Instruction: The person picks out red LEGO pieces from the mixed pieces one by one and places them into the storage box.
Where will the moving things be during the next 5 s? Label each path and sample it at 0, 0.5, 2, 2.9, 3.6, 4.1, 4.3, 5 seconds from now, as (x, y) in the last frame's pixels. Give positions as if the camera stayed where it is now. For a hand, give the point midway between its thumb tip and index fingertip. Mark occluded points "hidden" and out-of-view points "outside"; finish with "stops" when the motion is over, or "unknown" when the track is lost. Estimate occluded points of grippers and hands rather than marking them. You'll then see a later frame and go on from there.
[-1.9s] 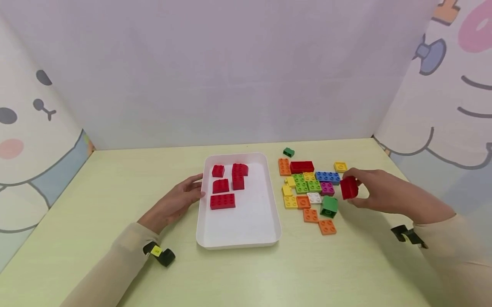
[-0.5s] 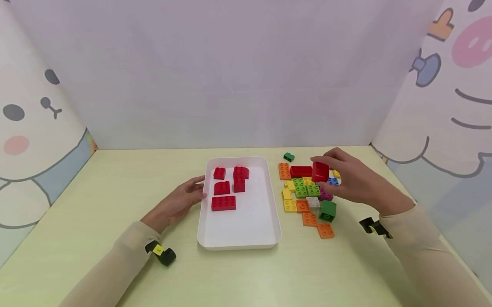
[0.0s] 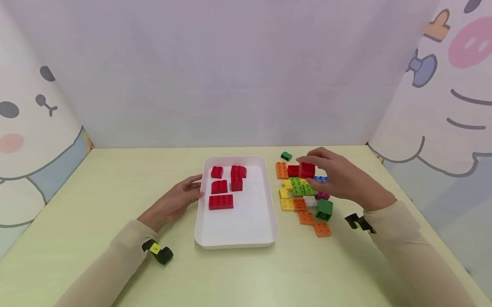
small red LEGO brick: (307, 170) (275, 159) (245, 194) (248, 200) stops
right hand: (307, 173) (275, 164) (247, 198) (250, 205) (250, 203) (263, 183) (263, 182) (291, 170)

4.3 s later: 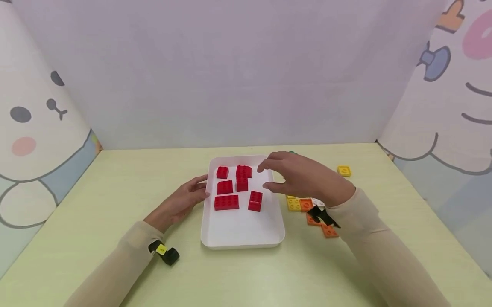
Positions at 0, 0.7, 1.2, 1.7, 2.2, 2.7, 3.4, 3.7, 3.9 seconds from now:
right hand: (268, 182) (296, 170) (317, 158) (318, 157) (304, 159) (305, 171) (309, 172) stops

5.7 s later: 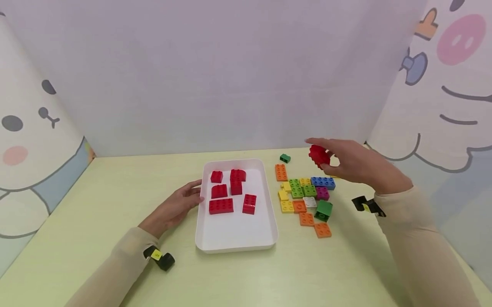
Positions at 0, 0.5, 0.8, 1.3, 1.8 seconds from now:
long red LEGO brick: (320, 156) (305, 167) (300, 172) (275, 175) (250, 176)
right hand: (317, 158) (307, 172) (301, 178) (280, 182) (258, 184)

